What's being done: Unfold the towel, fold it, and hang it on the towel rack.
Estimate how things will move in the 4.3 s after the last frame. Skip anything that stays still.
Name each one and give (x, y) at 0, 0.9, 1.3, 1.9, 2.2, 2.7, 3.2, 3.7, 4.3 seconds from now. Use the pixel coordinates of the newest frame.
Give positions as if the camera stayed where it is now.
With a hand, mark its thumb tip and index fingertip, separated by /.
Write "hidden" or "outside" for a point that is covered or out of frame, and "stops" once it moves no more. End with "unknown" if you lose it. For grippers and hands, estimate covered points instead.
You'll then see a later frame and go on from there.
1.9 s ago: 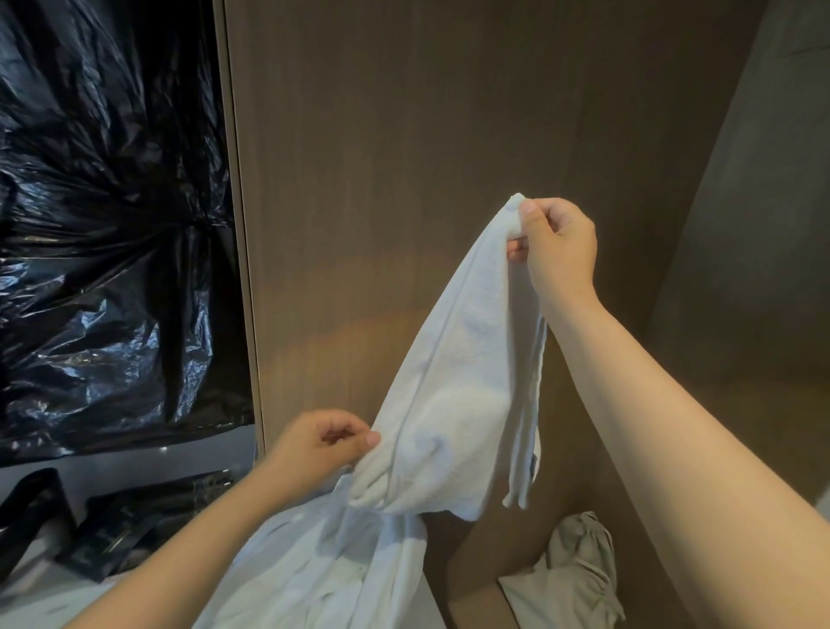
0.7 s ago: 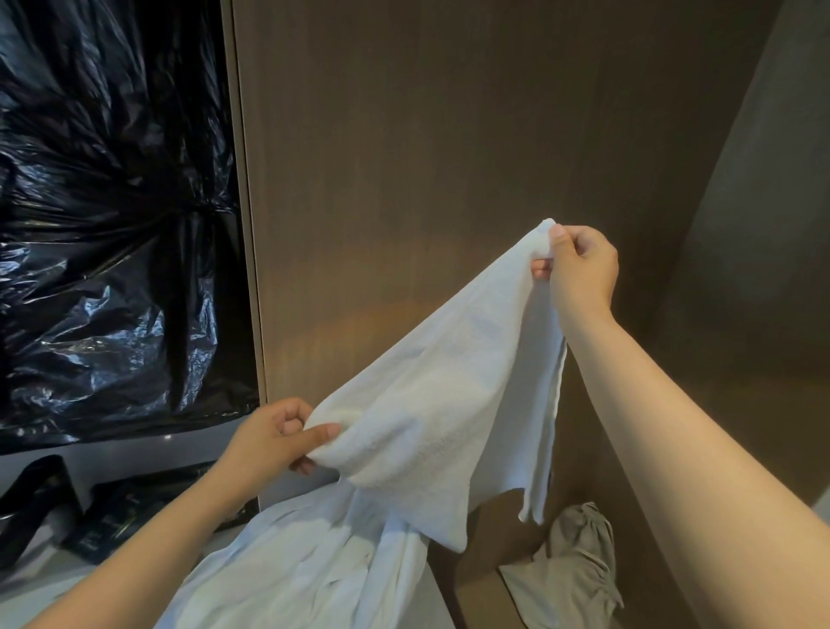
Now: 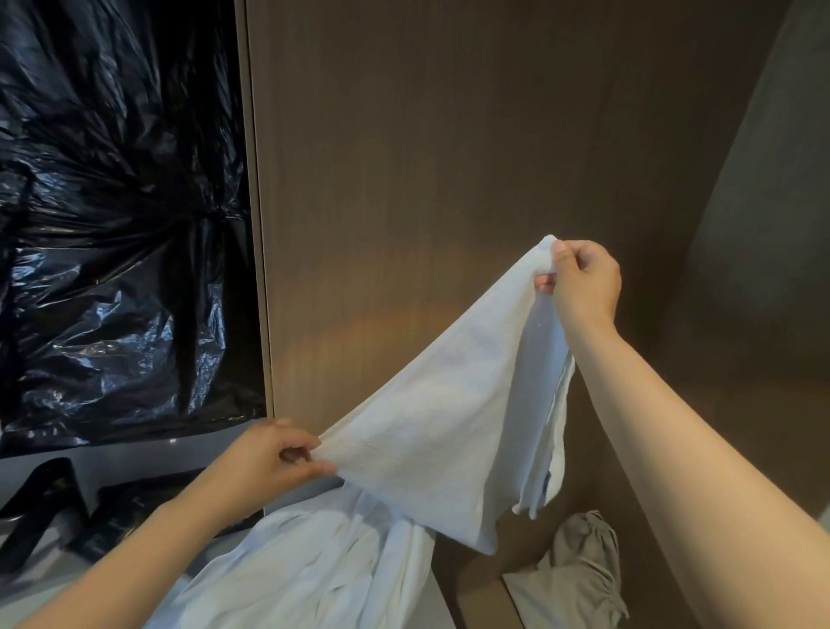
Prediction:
white hand towel: (454, 415) (450, 341) (435, 415) (430, 435) (417, 449) (398, 484) (383, 498) (375, 513) (363, 509)
left hand: (331, 466)/(329, 463) (288, 239)/(282, 243) (290, 264)/(281, 271) (320, 303)/(326, 315) (368, 333)/(376, 341) (383, 394)/(392, 400) (373, 399)/(388, 399) (360, 407)/(382, 407) (364, 406)/(384, 404)
right hand: (564, 240)/(550, 250) (631, 189)/(624, 229) (580, 264)/(576, 301) (537, 292)/(534, 330) (464, 327)/(466, 353) (432, 396)/(426, 392) (425, 403)/(421, 379) (404, 411)/(406, 421) (400, 397)/(404, 404)

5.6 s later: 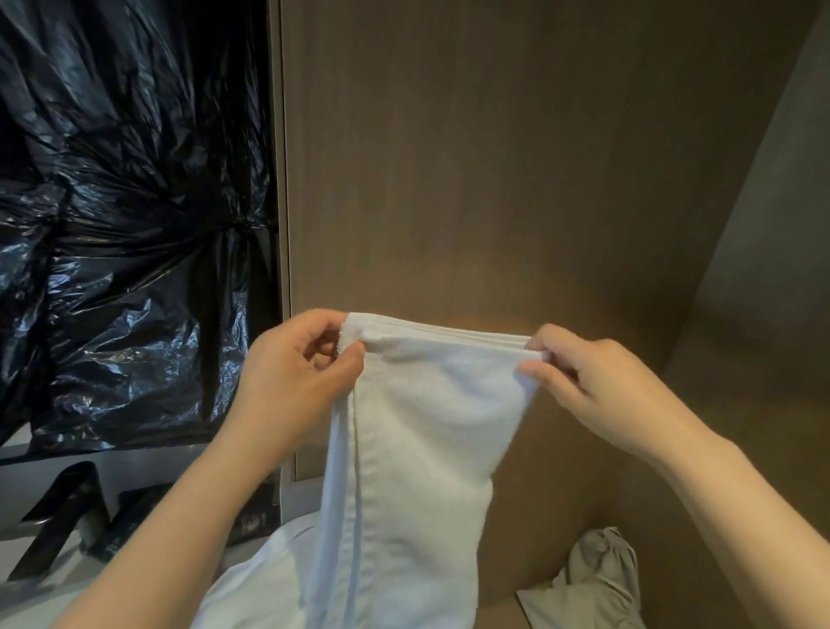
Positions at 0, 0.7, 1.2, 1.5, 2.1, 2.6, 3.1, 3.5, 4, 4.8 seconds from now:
white hand towel: (415, 467) (432, 389) (399, 444) (416, 484) (375, 613) outside outside outside outside outside
left hand: (363, 343)/(372, 328) (349, 243)/(358, 222) (409, 269)/(427, 242) (370, 405)/(363, 403) (316, 512)/(301, 528) outside outside outside outside outside
right hand: (519, 372)/(530, 374) (535, 246)/(539, 218) (442, 283)/(443, 303) (404, 311)/(415, 341) (465, 400)/(480, 448) outside outside outside outside outside

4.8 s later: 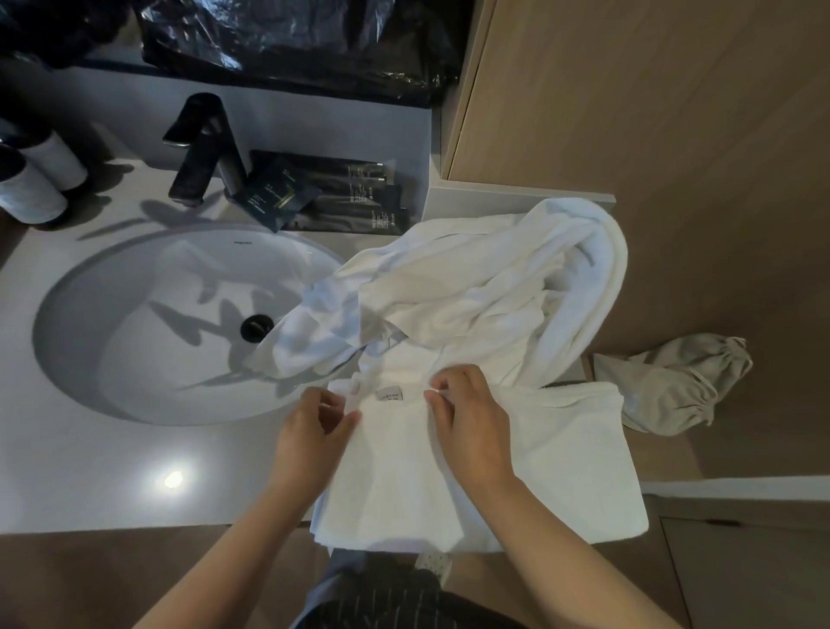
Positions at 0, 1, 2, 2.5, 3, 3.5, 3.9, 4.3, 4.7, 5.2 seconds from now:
white hand towel: (447, 486) (504, 459) (481, 478) (507, 502) (529, 506) (484, 514) (501, 519) (498, 484) (494, 470) (592, 399)
left hand: (354, 410)/(341, 412) (350, 447)/(330, 485) (453, 408)/(444, 396) (595, 427)/(590, 406) (584, 427)/(576, 414) (582, 447)/(553, 405) (550, 421)/(556, 427) (544, 418)/(552, 423) (528, 400)/(538, 405) (620, 280)/(653, 286)
right hand: (434, 391)/(436, 394) (423, 389)/(424, 397) (574, 413)/(569, 400) (623, 483)/(627, 480) (647, 458)/(639, 432) (571, 356)/(564, 354) (580, 354)/(567, 354) (600, 390)/(615, 352) (587, 401)/(583, 366) (805, 363)/(775, 335)

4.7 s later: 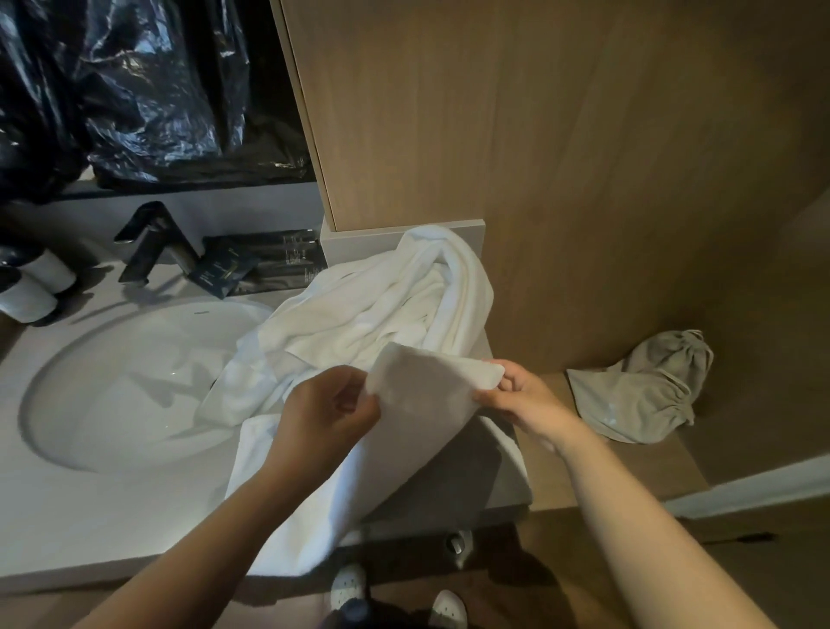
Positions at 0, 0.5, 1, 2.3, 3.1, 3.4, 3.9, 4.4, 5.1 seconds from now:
white hand towel: (370, 467) (389, 378) outside hidden hidden hidden hidden hidden hidden
left hand: (376, 395)/(378, 397) (378, 278)/(395, 278) outside/(817, 248) unknown
right hand: (469, 398)/(471, 369) (536, 319)/(555, 305) unknown

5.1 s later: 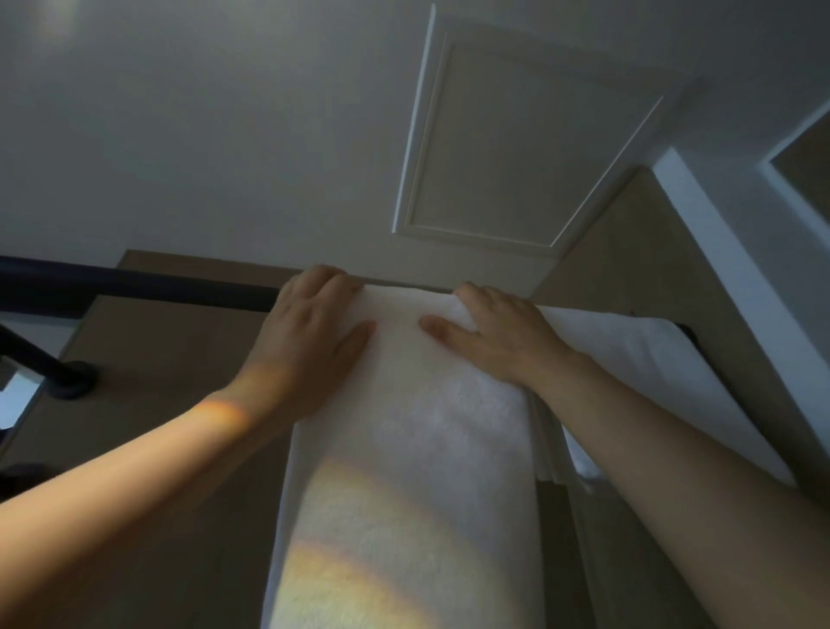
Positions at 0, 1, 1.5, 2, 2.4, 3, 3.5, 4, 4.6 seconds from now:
white hand towel: (415, 460) (404, 475) (445, 416) (439, 423) (441, 421) (442, 368) (437, 376) (437, 379) (419, 387)
left hand: (373, 324)/(357, 292) (355, 311)/(312, 292) (367, 261)/(346, 259) (373, 287)/(336, 288) (364, 323)/(337, 354) (364, 278)/(331, 307) (368, 292)/(333, 310) (384, 358)/(373, 383) (372, 403)/(365, 436)
right hand: (424, 321)/(456, 314) (505, 341)/(496, 359) (487, 277)/(491, 277) (498, 298)/(505, 305) (500, 332)/(517, 372) (501, 290)/(508, 316) (497, 294)/(517, 323) (497, 320)/(501, 332) (480, 395)/(493, 397)

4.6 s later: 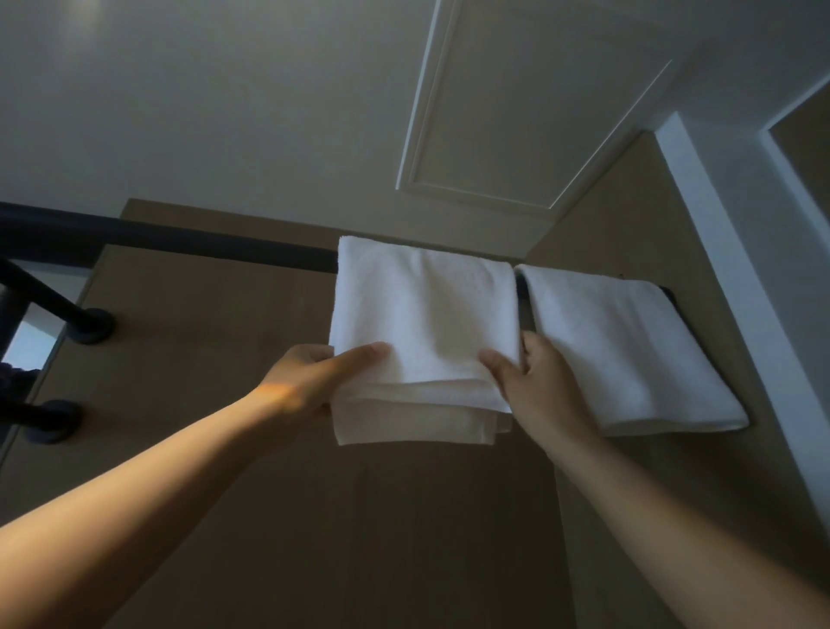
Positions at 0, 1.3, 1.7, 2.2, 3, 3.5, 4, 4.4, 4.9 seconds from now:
white hand towel: (425, 337) (425, 335) (423, 335) (420, 335) (418, 340) (440, 341) (436, 332) (437, 333) (449, 363)
left hand: (386, 349)/(377, 379) (386, 362)/(359, 348) (393, 291)/(368, 321) (402, 343)/(360, 315) (364, 306)/(368, 332) (391, 305)/(398, 330) (385, 320)/(394, 351) (406, 408)/(384, 394) outside
right hand: (479, 345)/(490, 347) (479, 382)/(487, 374) (469, 373)/(480, 370) (468, 347)/(491, 312) (387, 275)/(412, 244) (438, 284)/(472, 268) (406, 361)/(454, 296) (439, 436)/(451, 378) outside

